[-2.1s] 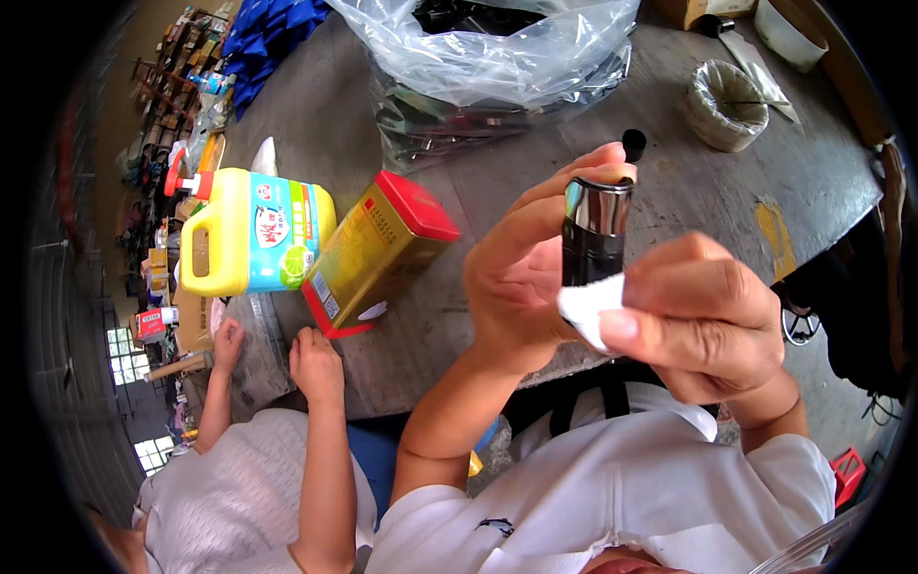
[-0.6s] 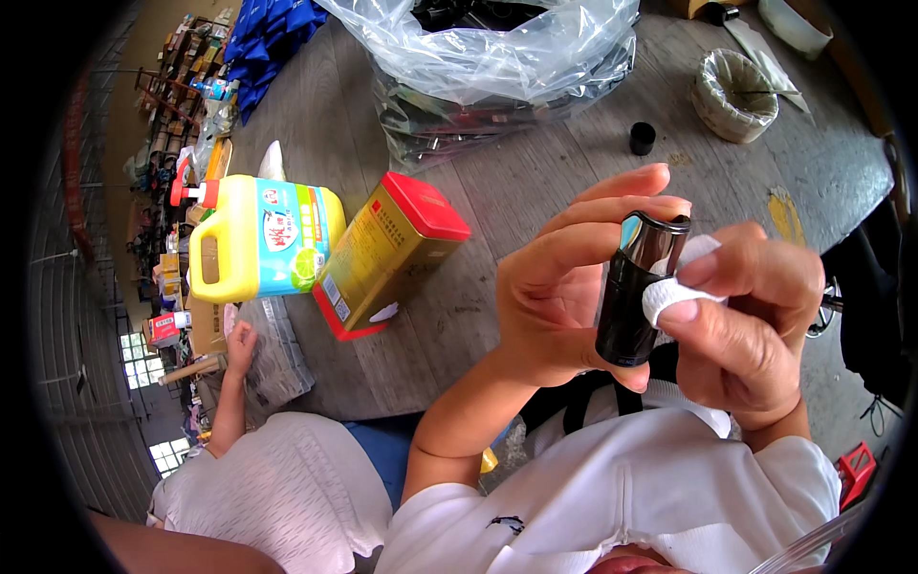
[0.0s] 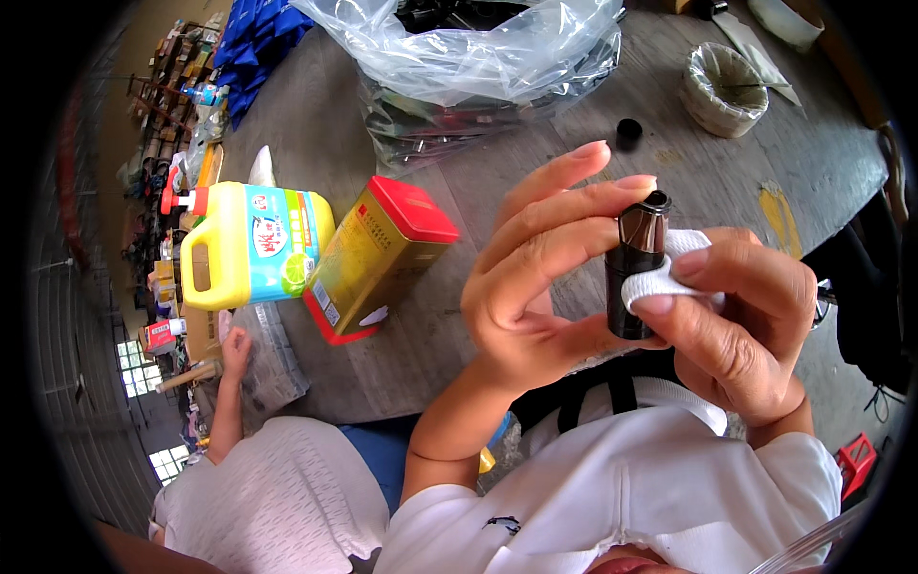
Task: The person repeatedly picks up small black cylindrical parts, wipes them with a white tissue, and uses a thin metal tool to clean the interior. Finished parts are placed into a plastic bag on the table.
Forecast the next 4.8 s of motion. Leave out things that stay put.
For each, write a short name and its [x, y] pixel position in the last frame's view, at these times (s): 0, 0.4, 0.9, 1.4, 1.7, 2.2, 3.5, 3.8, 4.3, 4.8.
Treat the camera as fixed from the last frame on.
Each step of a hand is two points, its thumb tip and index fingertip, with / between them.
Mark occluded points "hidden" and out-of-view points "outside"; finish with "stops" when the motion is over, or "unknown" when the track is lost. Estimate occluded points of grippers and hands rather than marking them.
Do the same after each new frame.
black cylindrical part with chrome end: [637, 267] [655, 287] [635, 221] [620, 293] [630, 298] [666, 244] hidden hidden hidden hidden
white tissue: [663, 276] [691, 284] [653, 233] [639, 227] [630, 224] [617, 219] [621, 234] stops
left hand: [661, 321]/[629, 225] [674, 364]/[656, 248] [637, 263]/[618, 208] [595, 442]/[653, 265] [631, 417]/[644, 263] [652, 271]/[647, 240] [543, 196]/[559, 195] [557, 210]/[574, 206] [597, 211]/[613, 206] [601, 197]/[618, 192]
right hand: [639, 327]/[636, 306] [650, 310]/[664, 296] [656, 261]/[636, 262] [643, 254]/[621, 231] [634, 266]/[613, 236] [661, 287]/[671, 200] unknown

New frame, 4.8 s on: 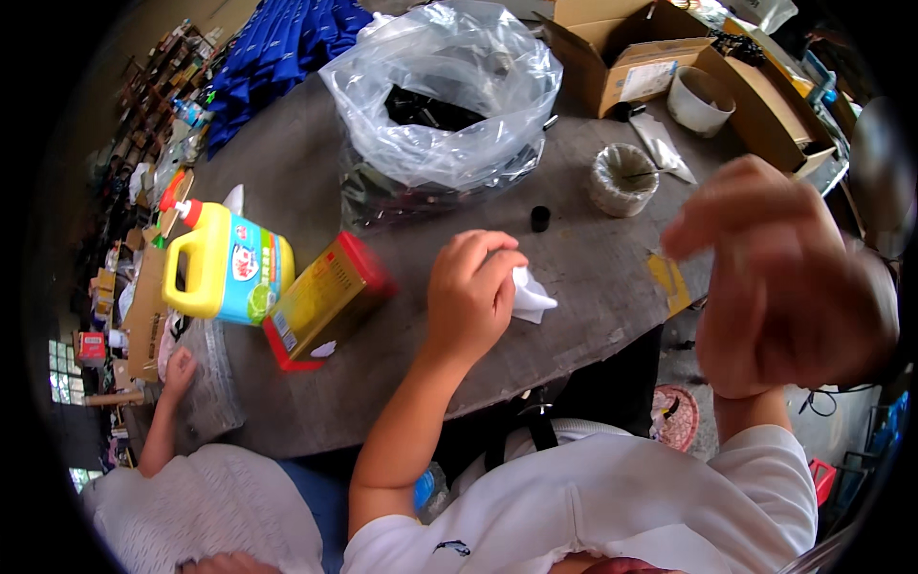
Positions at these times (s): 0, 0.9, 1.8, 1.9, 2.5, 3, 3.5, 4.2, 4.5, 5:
short black cap: [539, 218] hidden [521, 216] [516, 217] [514, 231] [512, 243] [491, 238] [461, 231] stops
short black cap: [520, 112] [520, 112] hidden hidden hidden [502, 195] stops
short black cap: [549, 122] [549, 122] [524, 125] [525, 128] [506, 190] [509, 197] [512, 204] stops
clear plastic bag of black parts: [442, 112] [400, 105] [408, 92] stops
left hand: [504, 267]/[516, 262] [407, 190]/[347, 158] [530, 131]/[527, 111] [526, 135]/[526, 122] [516, 191]/[516, 183] [512, 198]/[515, 177] [473, 256]/[466, 233] [433, 159]/[437, 145] [392, 125]/[382, 104] [403, 126]/[393, 89]
right hand: [694, 268]/[714, 238] [532, 244]/[525, 220] [515, 242]/[516, 217] [511, 246]/[514, 223] [524, 226]/[527, 203] [526, 228]/[525, 207] [519, 245]/[513, 223] [505, 280]/[509, 266] [503, 279]/[512, 271] [502, 283]/[513, 277]

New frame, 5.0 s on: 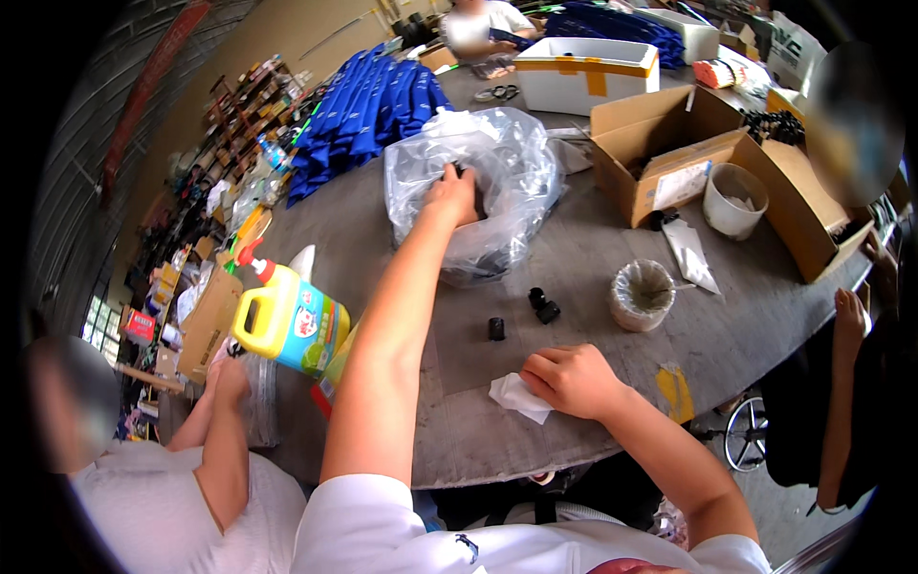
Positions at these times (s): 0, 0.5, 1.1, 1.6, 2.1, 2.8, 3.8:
short black cap: [496, 329] [496, 329] [496, 329] [496, 329] [496, 329] [496, 329] [563, 271]
bunch of black cylindrical parts: [459, 172] [454, 192] [457, 201] [457, 194] [423, 172] [468, 331] [470, 325]
black cylindrical part with chrome end: hidden hidden hidden hidden hidden [476, 345] [500, 361]
left hand: [470, 216]/[464, 179] [462, 214]/[463, 195] [455, 201]/[460, 191] [457, 193]/[456, 180] [431, 185]/[429, 166] [462, 339]/[463, 320] [485, 346]/[466, 313]
right hand: [528, 379]/[539, 375] [522, 378]/[535, 371] [522, 373]/[535, 369] [525, 374]/[538, 373] [526, 376]/[537, 372] [533, 355]/[531, 350] [557, 273]/[568, 270]

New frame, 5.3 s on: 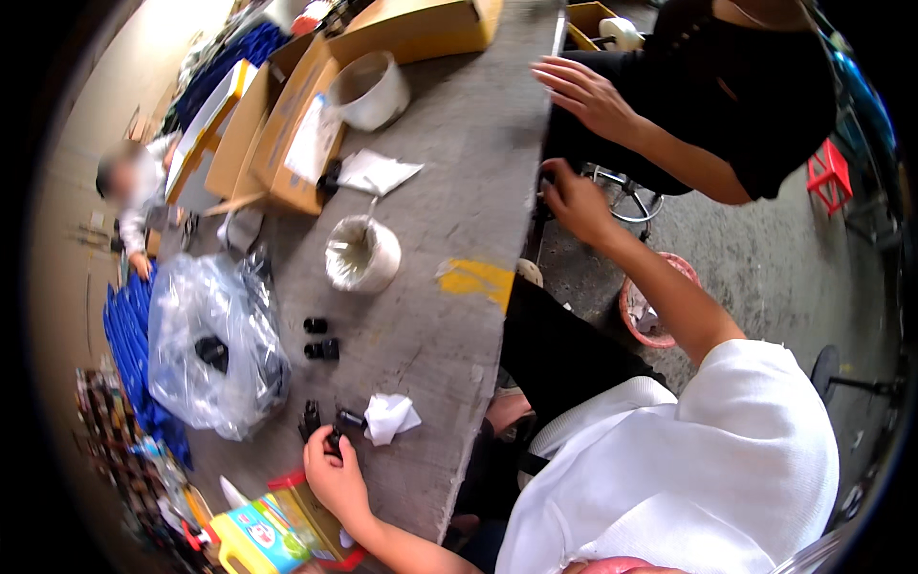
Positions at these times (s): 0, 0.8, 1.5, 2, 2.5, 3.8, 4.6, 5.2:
black cylindrical part with chrome end: [333, 442] [298, 471] [301, 457] [278, 437] [255, 408] [319, 378] stops
thin metal tool: [370, 215] [370, 215] [370, 215] [370, 215] [370, 215] [363, 227] [389, 211] [390, 208]
left hand: [342, 443]/[328, 430] [303, 470]/[294, 473] [308, 455]/[290, 455] [287, 442]/[263, 441] [261, 419]/[254, 405] [325, 399]/[309, 381] [316, 401]/[311, 377] [321, 394]/[324, 373]
right hand: [548, 188]/[546, 166] [546, 203]/[553, 175] [538, 189]/[545, 158] [530, 170]/[517, 166] [391, 352]/[378, 356] [377, 220]/[368, 213] [399, 208]/[410, 202] [397, 209]/[408, 207]

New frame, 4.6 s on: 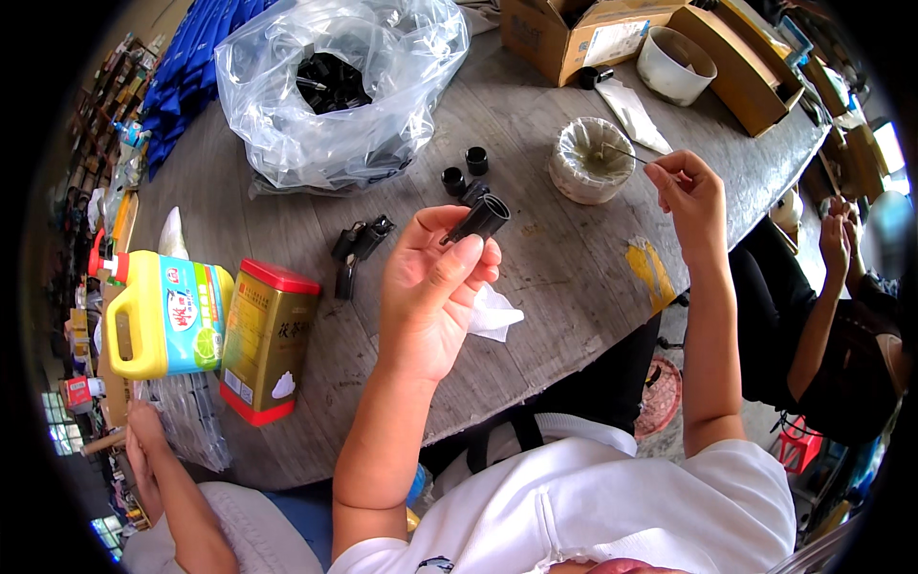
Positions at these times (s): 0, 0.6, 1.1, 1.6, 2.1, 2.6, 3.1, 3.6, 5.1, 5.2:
black cylindrical part with chrome end: [478, 221] [491, 225] [498, 229] [512, 231] [506, 245] [524, 252] [526, 256] [514, 260] [524, 261] [523, 262]
thin metal tool: [628, 155] [634, 155] [599, 247] [559, 246] [558, 247] [558, 249] [568, 261] [558, 252] [565, 265] [565, 265]
left hand: [461, 238]/[464, 205] [483, 238]/[486, 216] [457, 226]/[504, 240] [477, 237]/[505, 245] [527, 270]/[489, 234] [516, 272]/[530, 276] [514, 274]/[519, 269] [526, 287]/[494, 261] [482, 249]/[530, 285] [481, 248]/[531, 285]
right hand: [647, 165]/[651, 170] [646, 164]/[648, 171] [615, 259]/[635, 252] [591, 270]/[603, 264] [588, 271]/[603, 266] [600, 277]/[603, 273] [612, 278]/[620, 283] [599, 276]/[604, 278] [603, 259]/[603, 296] [602, 259]/[607, 296]

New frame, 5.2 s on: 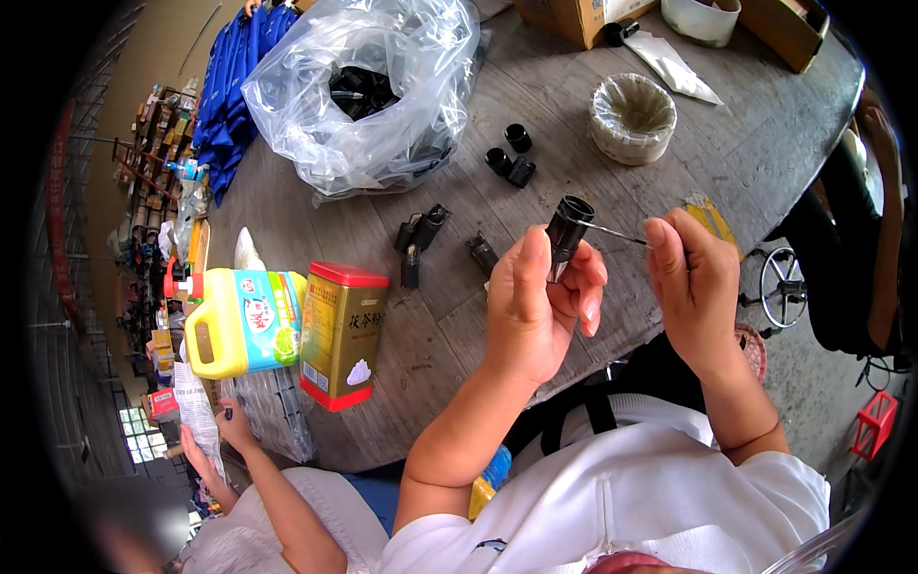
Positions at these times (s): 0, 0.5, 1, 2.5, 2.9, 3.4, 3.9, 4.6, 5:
short black cap: [521, 172] [521, 172] [521, 172] [462, 184] [461, 239] [478, 251] [485, 258] [467, 282] [465, 323]
black cylindrical part with chrome end: [565, 234] [561, 226] [447, 216] [421, 260] [434, 273] [438, 281] [443, 286] [439, 254] [450, 277]
thin metal tool: [611, 232] [633, 176] [647, 133] hidden hidden [555, 161] stops
left hand: [518, 224]/[579, 256] [515, 218]/[575, 246] [425, 247]/[431, 211] [431, 284]/[404, 248] [452, 300]/[417, 260] [460, 305]/[427, 266] [466, 308]/[433, 269] [497, 322]/[417, 248] [505, 355]/[423, 274]
right hand: [649, 222]/[661, 262] [669, 216]/[683, 243] [662, 122]/[684, 119] [479, 197]/[486, 161] [481, 269]/[464, 217] [492, 286]/[481, 225] [488, 298]/[489, 243] [493, 301]/[461, 289] [512, 385]/[408, 215]

